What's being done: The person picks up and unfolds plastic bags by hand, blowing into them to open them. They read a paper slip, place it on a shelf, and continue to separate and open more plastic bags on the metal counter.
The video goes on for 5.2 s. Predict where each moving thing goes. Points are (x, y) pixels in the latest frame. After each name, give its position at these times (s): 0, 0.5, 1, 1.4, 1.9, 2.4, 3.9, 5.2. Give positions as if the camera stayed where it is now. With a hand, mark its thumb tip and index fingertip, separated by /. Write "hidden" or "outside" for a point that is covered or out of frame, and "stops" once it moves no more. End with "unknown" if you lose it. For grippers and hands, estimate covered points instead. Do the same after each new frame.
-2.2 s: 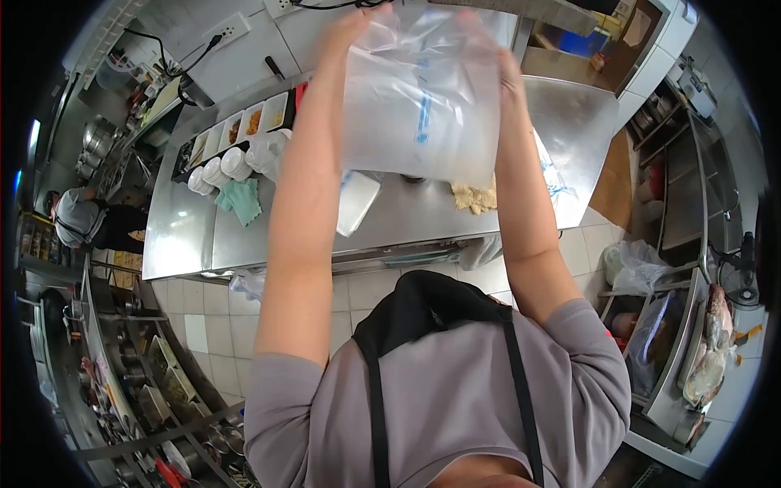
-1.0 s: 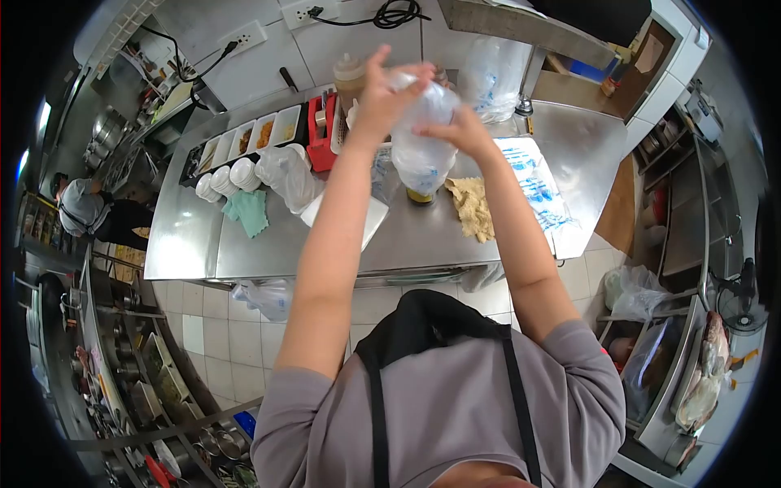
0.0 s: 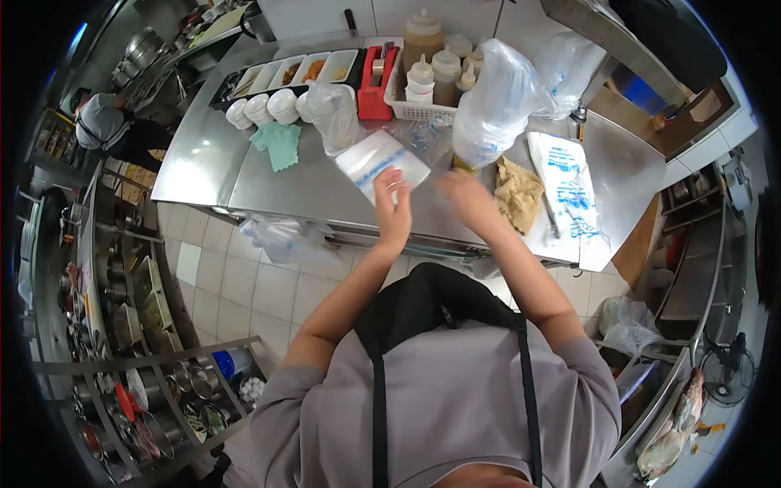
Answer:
clear plastic bag with blue print: (381, 165) (370, 154) (468, 160) (494, 235) (525, 213) (512, 236) (502, 220) (489, 109)
left hand: (408, 182)/(395, 168) (413, 185)/(393, 159) (399, 157)/(429, 149) (483, 197)/(484, 201) (510, 182)/(499, 162) (498, 171)/(488, 174) (503, 170)/(497, 156) (477, 64)/(473, 69)
right hand: (447, 197)/(441, 187) (391, 141)/(392, 145) (541, 160)/(538, 152) (542, 191)/(560, 167) (517, 172)/(517, 165) (509, 164)/(504, 159) (506, 160)/(512, 160) (532, 102)/(523, 87)

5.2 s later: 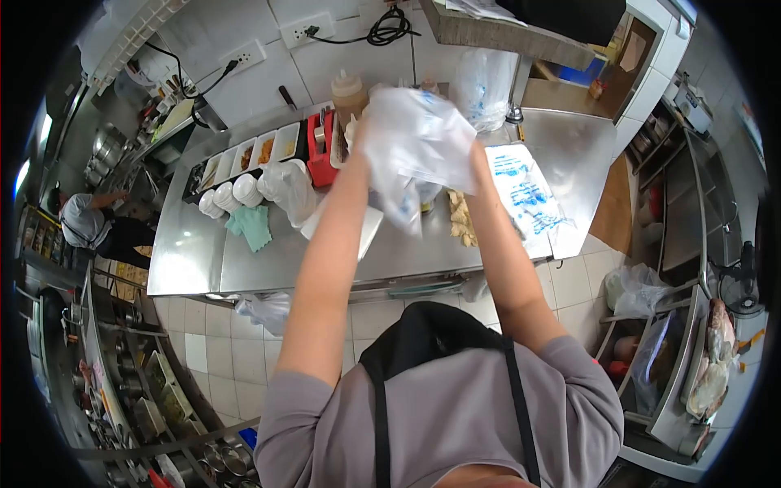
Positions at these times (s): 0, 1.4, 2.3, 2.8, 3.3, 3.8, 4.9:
clear plastic bag with blue print: (417, 146) (420, 247) (415, 260) (454, 236) (426, 123) stops
left hand: (397, 108)/(397, 113) (393, 143)/(394, 147) (423, 198)/(405, 192) (429, 227)/(420, 232) (396, 118)/(397, 123) (394, 133)/(398, 134) (436, 147)/(423, 120)
right hand: (451, 127)/(440, 115) (419, 152)/(423, 132) (426, 196)/(434, 194) (469, 170)/(466, 177) (447, 122)/(439, 115) (432, 144)/(434, 136) (420, 110)/(431, 75)

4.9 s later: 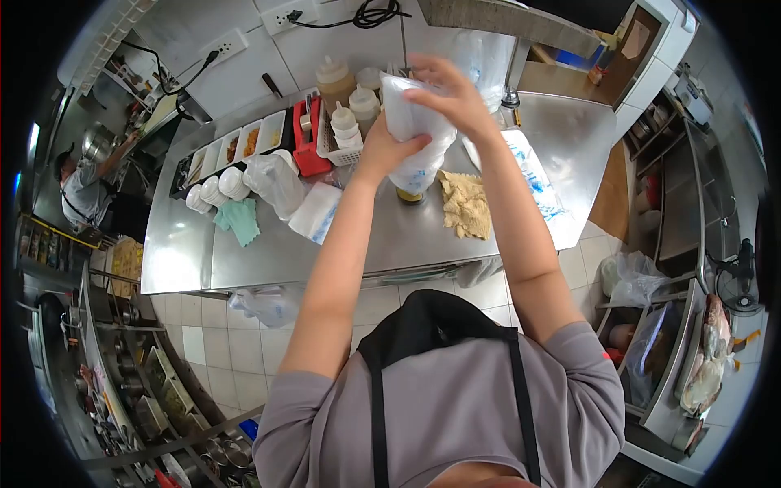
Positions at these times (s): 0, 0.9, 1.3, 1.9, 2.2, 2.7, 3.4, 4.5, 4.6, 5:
clear plastic bag with blue print: hidden (328, 218) (328, 218) (325, 191) (383, 173) (396, 226) (415, 230) (428, 135) (442, 95) (424, 126)
left hand: (428, 137)/(414, 108) (364, 240)/(362, 227) (328, 268)/(325, 257) (362, 217)/(331, 200) (353, 210)/(332, 192) (390, 209)/(390, 207) (420, 212)/(388, 195) (385, 64)/(380, 77) (390, 94)/(383, 105) (363, 145)/(360, 144)
right hand: (410, 99)/(422, 59) (454, 209)/(452, 207) (366, 235)/(353, 221) (345, 166)/(338, 174) (440, 148)/(407, 143) (472, 205)/(474, 203) (410, 190)/(411, 186) (445, 63)/(431, 67) (440, 89)/(428, 88) (444, 117)/(444, 107)

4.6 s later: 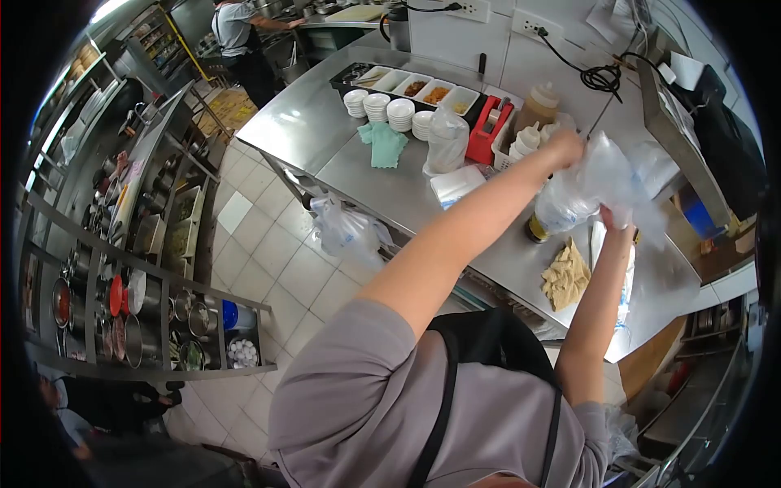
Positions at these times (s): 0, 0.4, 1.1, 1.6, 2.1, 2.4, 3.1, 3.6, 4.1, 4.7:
clear plastic bag with blue print: (616, 181) (589, 191) (523, 245) (536, 245) (548, 259) (552, 286) (563, 275) (582, 173) (589, 170) (582, 176)
left hand: (584, 151)/(572, 153) (547, 170)/(542, 167) (496, 209)/(495, 207) (589, 162)/(580, 160) (572, 190)/(560, 169) (549, 229)/(570, 198) (572, 240)/(556, 241) (591, 141)/(585, 148) (579, 154)/(577, 156) (570, 156)/(572, 154)
right hand: (618, 175)/(610, 168) (604, 196)/(607, 189) (596, 190)/(609, 167) (609, 174)/(621, 160) (592, 211)/(605, 200) (577, 231)/(575, 214) (631, 229)/(616, 239) (622, 172)/(616, 171) (603, 192)/(606, 179) (591, 184)/(593, 177)

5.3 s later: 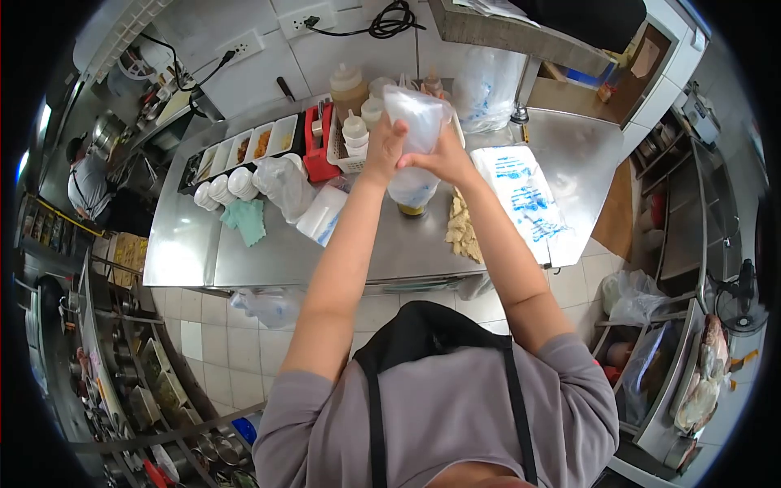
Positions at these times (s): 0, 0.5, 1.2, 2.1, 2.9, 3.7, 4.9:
clear plastic bag with blue print: (415, 124) (426, 134) (430, 134) (415, 130) stops
clear plastic bag with blue print: (323, 215) (323, 215) (323, 215) (334, 178) (494, 313) (494, 313) (434, 304)
left hand: (401, 120)/(413, 102) (435, 100)/(410, 80) (426, 115)/(395, 90) (368, 222)/(351, 204) (436, 247)/(443, 237) (487, 340)/(492, 336) (436, 324)/(432, 322)
right hand: (400, 164)/(414, 103) (410, 175)/(423, 139) (458, 219)/(458, 216) (334, 154)/(336, 153) (496, 195)/(497, 185) (501, 365)/(503, 365) (443, 416)/(458, 416)

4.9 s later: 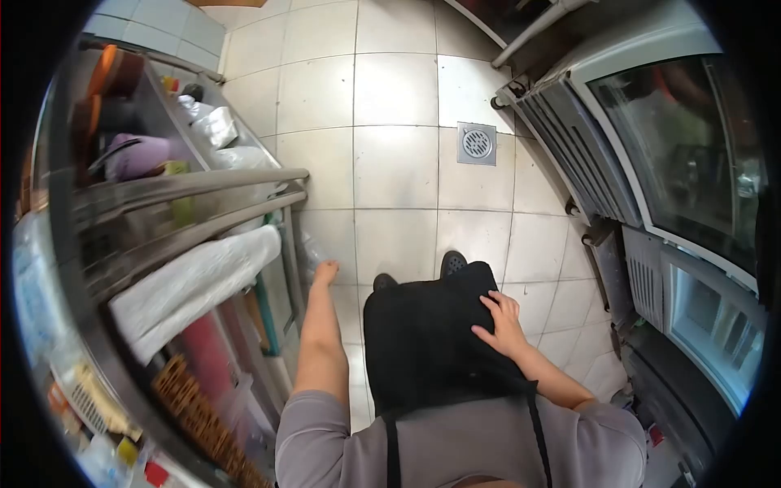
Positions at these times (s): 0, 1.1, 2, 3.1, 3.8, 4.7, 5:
clear plastic bag with blue print: (312, 254) (321, 231) (487, 457) outside outside hidden hidden
left hand: (336, 261)/(335, 263) (340, 244)/(340, 241) outside unknown
right hand: (478, 325)/(487, 296) (449, 237)/(447, 226) unknown

